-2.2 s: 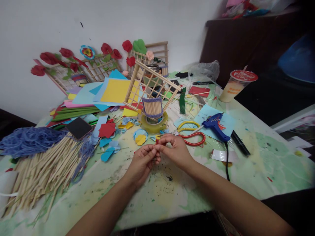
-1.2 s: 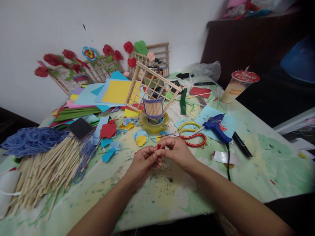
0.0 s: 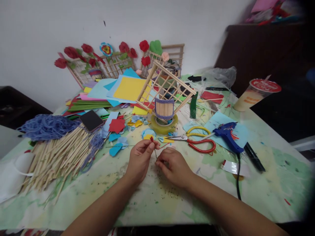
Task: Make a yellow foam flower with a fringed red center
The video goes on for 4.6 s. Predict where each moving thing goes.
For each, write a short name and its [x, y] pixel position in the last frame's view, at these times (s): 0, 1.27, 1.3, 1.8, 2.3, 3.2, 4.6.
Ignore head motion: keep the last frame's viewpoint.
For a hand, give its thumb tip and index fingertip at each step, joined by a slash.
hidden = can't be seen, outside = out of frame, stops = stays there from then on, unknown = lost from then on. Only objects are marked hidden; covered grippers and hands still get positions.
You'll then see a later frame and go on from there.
red fringed flower center on wire stem: [152, 140] [157, 143] [159, 145] [153, 137] [148, 141] [144, 137] [146, 139]
thin wooden pick: [164, 146] [166, 146] [166, 146] [166, 138] [160, 141] [162, 139] hidden
left hand: [155, 144]/[155, 144] [159, 147]/[157, 147] [161, 149]/[158, 148] [158, 142]/[155, 143] [158, 144]/[158, 144] [153, 140]/[153, 142] [157, 144]/[155, 144]
right hand: [158, 163]/[158, 166] [165, 152]/[166, 156] [166, 151]/[167, 156] [171, 142]/[163, 142] [164, 150]/[156, 153] [170, 143]/[159, 143] [168, 149]/[158, 148]

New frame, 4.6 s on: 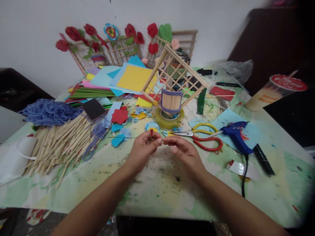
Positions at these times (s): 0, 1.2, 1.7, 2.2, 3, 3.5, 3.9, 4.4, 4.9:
red fringed flower center on wire stem: [152, 132] [165, 138] [163, 136] [166, 140] [164, 137] [165, 139] [164, 139] [165, 144] [169, 144]
thin wooden pick: hidden hidden [173, 134] [174, 136] [175, 138] [175, 138] [175, 141] hidden hidden
left hand: [163, 138]/[160, 138] [166, 141]/[165, 146] [162, 139]/[167, 143] [166, 144]/[168, 148] [164, 142]/[166, 142] [163, 143]/[166, 141] [162, 142]/[165, 141] [165, 144]/[168, 144] [166, 146]/[170, 147]
right hand: [176, 145]/[164, 143] [167, 178]/[169, 134] [174, 170]/[175, 137] [170, 173]/[172, 137] [173, 172]/[174, 143] [171, 168]/[174, 144] [170, 174]/[171, 151] [176, 174]/[173, 153] [180, 162]/[179, 143]

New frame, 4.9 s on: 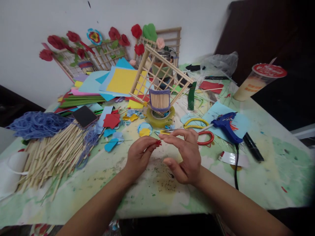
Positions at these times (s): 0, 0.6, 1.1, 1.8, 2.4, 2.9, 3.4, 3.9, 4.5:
right hand: [165, 159]/[163, 140] [162, 168]/[159, 152] [163, 167]/[161, 152] [163, 164]/[160, 151] [164, 163]/[161, 148] [166, 159]/[164, 144] [164, 164]/[161, 151] [163, 170]/[160, 155] [165, 159]/[164, 143]

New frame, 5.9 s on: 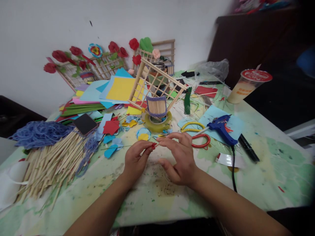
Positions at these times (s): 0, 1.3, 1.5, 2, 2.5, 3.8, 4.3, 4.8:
red fringed flower center on wire stem: [154, 146] [134, 134] [136, 136] hidden hidden [172, 164] [136, 143] [135, 135]
yellow foam flower cutout: [143, 137] [143, 137] [143, 137] [142, 138] [153, 148] [154, 148] [152, 145] [151, 143]
left hand: [152, 147]/[155, 147] [140, 137]/[140, 131] [140, 135]/[141, 132] [142, 139]/[143, 132] [154, 146]/[155, 142] [154, 145]/[155, 141] [152, 145]/[151, 141] [149, 145]/[147, 138]
right hand: [160, 160]/[159, 145] [157, 149]/[156, 152] [158, 145]/[158, 147] [160, 143]/[158, 144] [161, 145]/[157, 144] [155, 153]/[154, 143] [160, 150]/[155, 143] [160, 149]/[156, 150]

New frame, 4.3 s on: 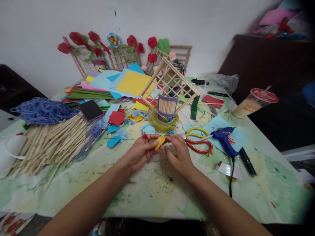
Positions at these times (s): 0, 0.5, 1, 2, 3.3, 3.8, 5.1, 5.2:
red fringed flower center on wire stem: [145, 137] [145, 129] [144, 133] [149, 136] [155, 142] [155, 142] [160, 142] [159, 142]
yellow foam flower cutout: [160, 142] [159, 140] [159, 139] [152, 137] [158, 143] stops
left hand: [160, 142]/[159, 138] [157, 141]/[155, 135] [157, 140]/[154, 134] [152, 137]/[151, 129] [157, 142]/[155, 134] [157, 142]/[155, 133] [163, 148]/[162, 155] [162, 147]/[162, 153]
right hand: [166, 148]/[162, 140] [165, 147]/[161, 148] [167, 147]/[165, 149] [170, 149]/[167, 151] [166, 146]/[162, 151] [166, 145]/[162, 149] [161, 149]/[157, 157] [160, 149]/[157, 159]

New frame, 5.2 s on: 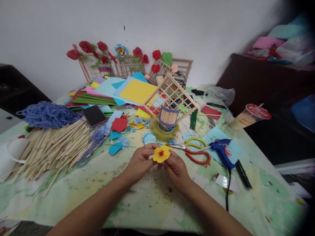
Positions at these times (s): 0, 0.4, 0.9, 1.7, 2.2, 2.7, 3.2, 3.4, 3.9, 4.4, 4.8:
red fringed flower center on wire stem: [161, 153] [158, 150] [156, 151] [156, 150] [155, 149] [156, 150] [156, 150] [156, 149] [155, 148] [183, 137] [192, 145]
yellow foam flower cutout: [161, 154] [158, 151] [156, 152] [156, 152] [155, 151] [156, 151] [157, 151] [157, 151] [156, 151] [183, 139] [191, 144]
left hand: [164, 159]/[164, 164] [161, 157]/[161, 158] [160, 158]/[160, 156] [159, 158]/[157, 154] [159, 157]/[157, 154] [158, 157]/[157, 158] [159, 158]/[158, 158] [159, 157]/[158, 157] [157, 155]/[158, 152] [149, 141]/[150, 137] [149, 143]/[148, 135]
right hand: [162, 160]/[158, 169] [155, 159]/[154, 169] [155, 162]/[153, 166] [155, 164]/[153, 168] [157, 163]/[154, 168] [158, 163]/[153, 171] [157, 165]/[154, 170] [157, 165]/[154, 170] [156, 165]/[153, 167] [167, 153]/[166, 155] [168, 153]/[166, 153]

